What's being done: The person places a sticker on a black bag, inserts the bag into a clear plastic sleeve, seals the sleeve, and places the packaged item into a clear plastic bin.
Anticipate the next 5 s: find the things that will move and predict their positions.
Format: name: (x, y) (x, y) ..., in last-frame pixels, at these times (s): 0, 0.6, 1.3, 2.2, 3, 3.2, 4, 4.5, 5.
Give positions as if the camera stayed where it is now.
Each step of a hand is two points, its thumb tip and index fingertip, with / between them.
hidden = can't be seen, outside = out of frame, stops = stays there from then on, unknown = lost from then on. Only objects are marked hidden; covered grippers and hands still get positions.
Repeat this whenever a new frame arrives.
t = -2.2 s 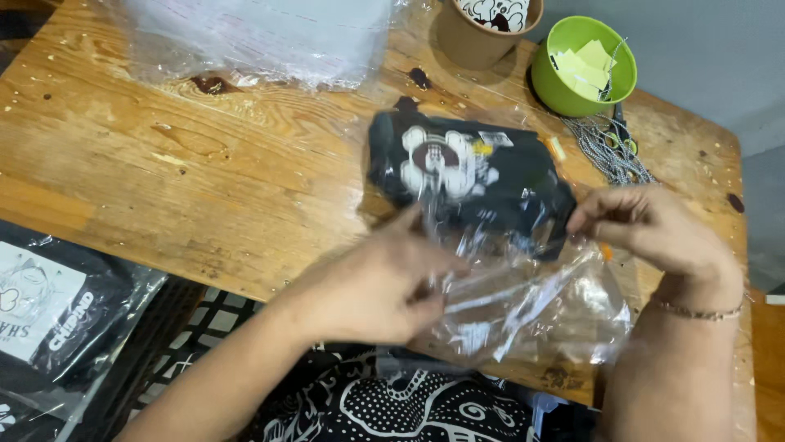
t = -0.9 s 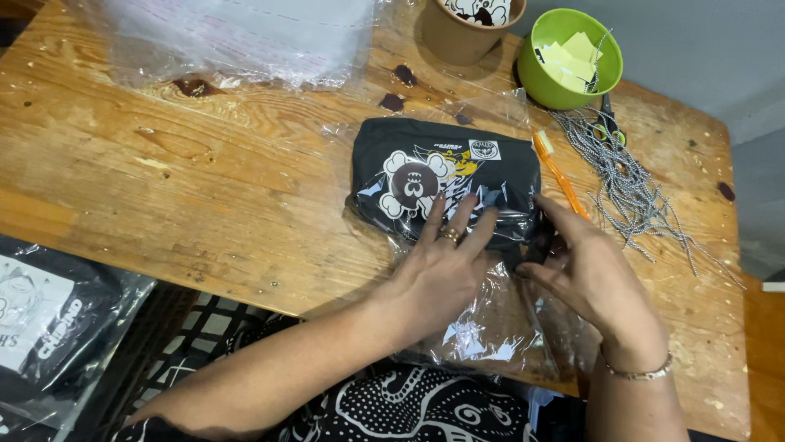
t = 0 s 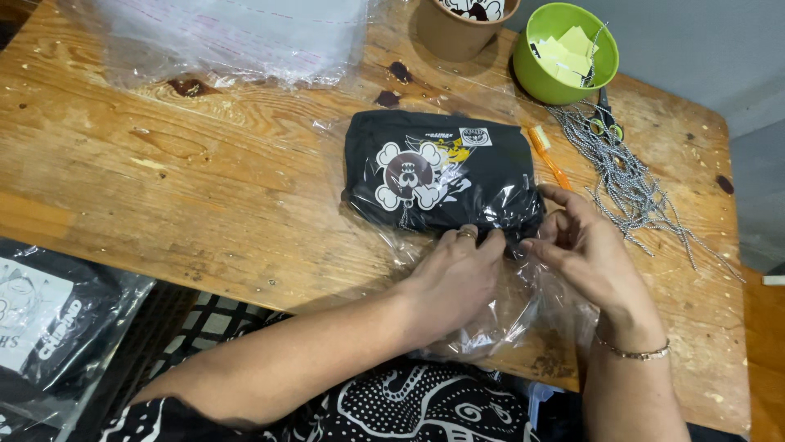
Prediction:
black pouch with skull tag: (442, 174) (435, 169) (431, 166) (424, 160) (407, 156) (405, 157) (409, 164) (396, 177) (392, 194)
clear plastic sleeve: (456, 231) (451, 224) (447, 223) (443, 218) (439, 215) (439, 216) (457, 220) (460, 208) (455, 200)
left hand: (474, 280)/(465, 270) (500, 300)/(501, 233) (491, 281)/(486, 259) (490, 290)/(487, 253) (503, 268)/(494, 215) (513, 243)/(503, 212) (497, 163)/(506, 122) (480, 128)/(457, 117) (458, 109)/(433, 106)
right hand: (526, 248)/(535, 191) (535, 233)/(534, 208) (513, 218)/(529, 182) (491, 202)/(496, 169) (493, 160)/(508, 158) (484, 157)/(500, 156) (524, 204)/(514, 156) (617, 163)/(616, 134) (548, 170)/(575, 163)

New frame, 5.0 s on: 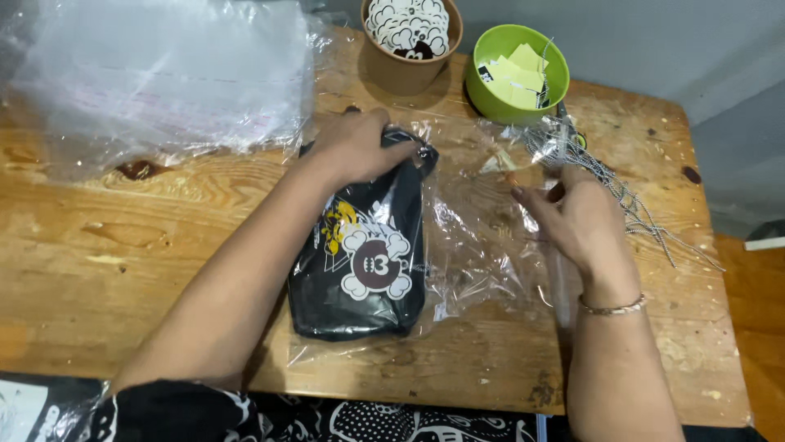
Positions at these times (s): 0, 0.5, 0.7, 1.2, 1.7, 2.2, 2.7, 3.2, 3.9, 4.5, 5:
black pouch with skull tag: (363, 243) (364, 236) (362, 237) (347, 244) (338, 256) stops
clear plastic sleeve: (427, 239) (425, 237) (424, 236) (405, 249) (401, 256) (406, 253) (408, 254) (409, 254) (405, 257) (413, 259) (403, 263)
left hand: (415, 151)/(391, 146) (409, 153)/(403, 126) (409, 153)/(399, 134) (418, 160)/(415, 141) (409, 157)/(408, 150) (391, 158)/(394, 148) (447, 186)/(433, 182) (445, 234)/(422, 215) (504, 245)/(482, 225) (502, 233)/(477, 223) (435, 157)/(436, 148)
right hand: (514, 199)/(541, 185) (499, 201)/(524, 197) (515, 197)/(527, 187) (417, 204)/(428, 168) (467, 176)/(470, 159) (511, 215)/(522, 209) (514, 194)/(527, 198) (491, 226)/(499, 228) (486, 203)/(495, 178) (510, 245)/(497, 264) (430, 220)/(422, 184)

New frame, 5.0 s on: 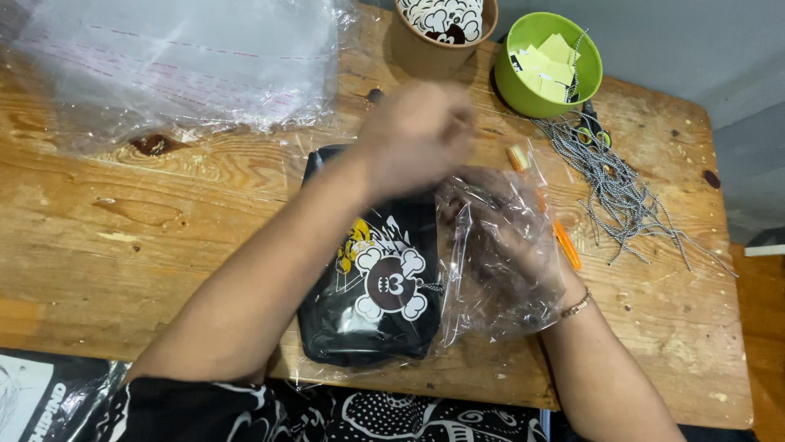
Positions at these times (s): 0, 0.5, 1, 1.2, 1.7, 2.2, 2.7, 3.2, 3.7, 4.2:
black pouch with skull tag: (372, 255) (371, 260) (366, 264) (368, 266) (368, 269) (365, 271) (365, 272) (363, 270) (362, 271) (345, 249)
clear plastic sleeve: (432, 258) (432, 261) (435, 262) (437, 262) (443, 265) (446, 266) (443, 266) (445, 267) (436, 265) (426, 232)
left hand: (474, 150)/(474, 141) (419, 145)/(403, 158) (430, 143)/(436, 156) (432, 142)/(439, 159) (441, 147)/(442, 156) (438, 147)/(441, 155) (436, 145)/(436, 153) (435, 173)/(426, 166) (437, 193)/(424, 176) (388, 158)/(381, 146)
right hand: (463, 215)/(454, 178) (445, 198)/(441, 170) (440, 171)/(426, 169) (431, 183)/(430, 160) (399, 212)/(419, 175) (404, 212)/(408, 183) (397, 206)/(400, 187) (407, 206)/(416, 182) (407, 199)/(423, 181) (500, 242)/(475, 245)

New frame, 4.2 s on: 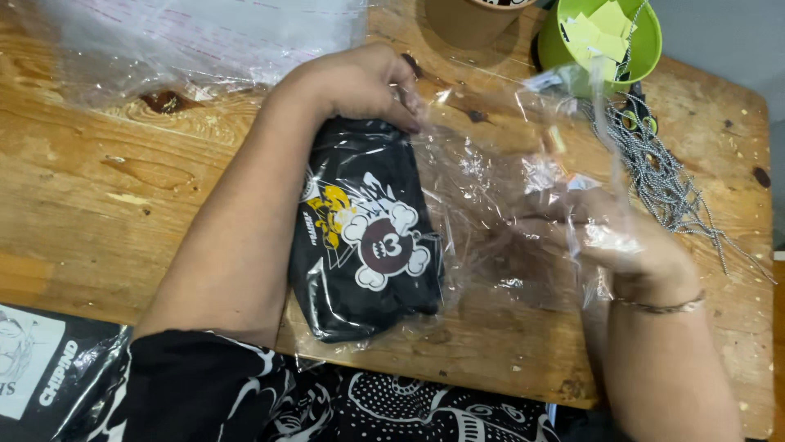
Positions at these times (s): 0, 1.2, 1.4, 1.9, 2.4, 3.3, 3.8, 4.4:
black pouch with skull tag: (364, 227) (348, 219) (347, 219) (346, 228) (354, 221) (359, 216) (361, 217) (369, 229)
clear plastic sleeve: (451, 215) (463, 211) (467, 207) (444, 213) (438, 210) (440, 213) (440, 213) (438, 224)
left hand: (415, 132)/(408, 118) (479, 193)/(452, 121) (483, 212)/(460, 137) (381, 142)/(390, 102) (458, 177)/(448, 134) (436, 207)/(409, 102) (454, 191)/(413, 98) (462, 205)/(441, 121)
right hand: (535, 231)/(504, 232) (637, 249)/(641, 234) (685, 221)/(692, 222) (383, 267)/(407, 183) (453, 223)/(469, 169) (417, 203)/(443, 129) (503, 116)/(495, 113) (483, 107)/(488, 120)

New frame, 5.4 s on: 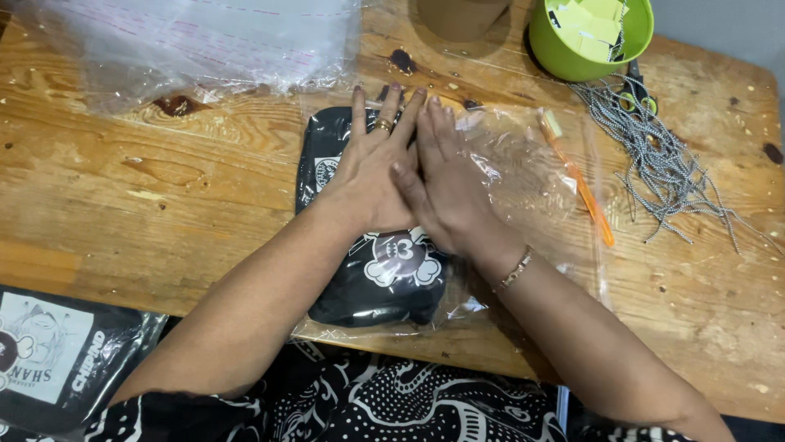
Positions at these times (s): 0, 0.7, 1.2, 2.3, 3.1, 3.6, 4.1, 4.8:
black pouch with skull tag: (373, 219) (372, 220) (368, 218) (373, 217) (371, 222) (392, 238) (386, 237) (409, 233)
clear plastic sleeve: (451, 219) (452, 219) (453, 218) (454, 223) (463, 220) (464, 222) (449, 220) (469, 190)
left hand: (444, 205)/(449, 112) (442, 168)/(444, 122) (432, 173)/(445, 126) (444, 174)/(444, 113) (435, 163)/(426, 101) (449, 160)/(408, 126) (418, 108)/(405, 113) (350, 73)/(347, 79)
right hand: (402, 155)/(428, 97) (457, 156)/(499, 113) (390, 239)/(430, 177) (449, 147)/(475, 110) (385, 251)/(426, 178) (478, 265)/(487, 218) (505, 303)/(505, 325) (572, 279)/(574, 278)

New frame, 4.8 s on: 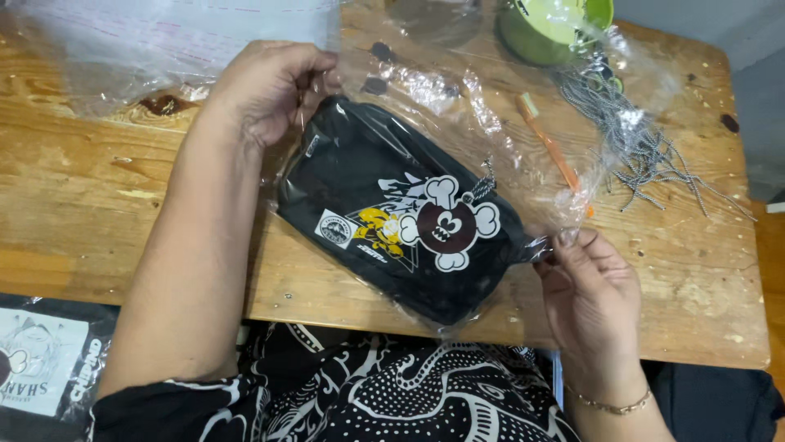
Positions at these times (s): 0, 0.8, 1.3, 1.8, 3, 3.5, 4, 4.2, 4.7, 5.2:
black pouch with skull tag: (402, 211) (404, 206) (399, 223) (406, 225) (440, 147) (438, 147) (422, 144) (418, 143) (425, 139) (429, 144)
clear plastic sleeve: (456, 166) (416, 187) (407, 204) (408, 213) (434, 152) (435, 153) (422, 155) (416, 154) (422, 151) (427, 154)
left hand: (335, 60)/(333, 66) (330, 69)/(309, 64) (311, 92)/(340, 88) (341, 174)/(336, 129) (340, 138)/(355, 94) (350, 136)/(357, 81) (345, 147)/(336, 98) (343, 156)/(314, 83) (391, 217)/(383, 119) (411, 194)/(366, 130)
right hand: (558, 242)/(560, 242) (559, 201)/(559, 188) (497, 248)/(510, 206) (504, 241)/(519, 223) (558, 120)/(565, 116) (549, 139)/(571, 91) (509, 157)/(555, 93) (491, 162)/(525, 111) (430, 214)/(433, 195) (430, 221)/(449, 216)

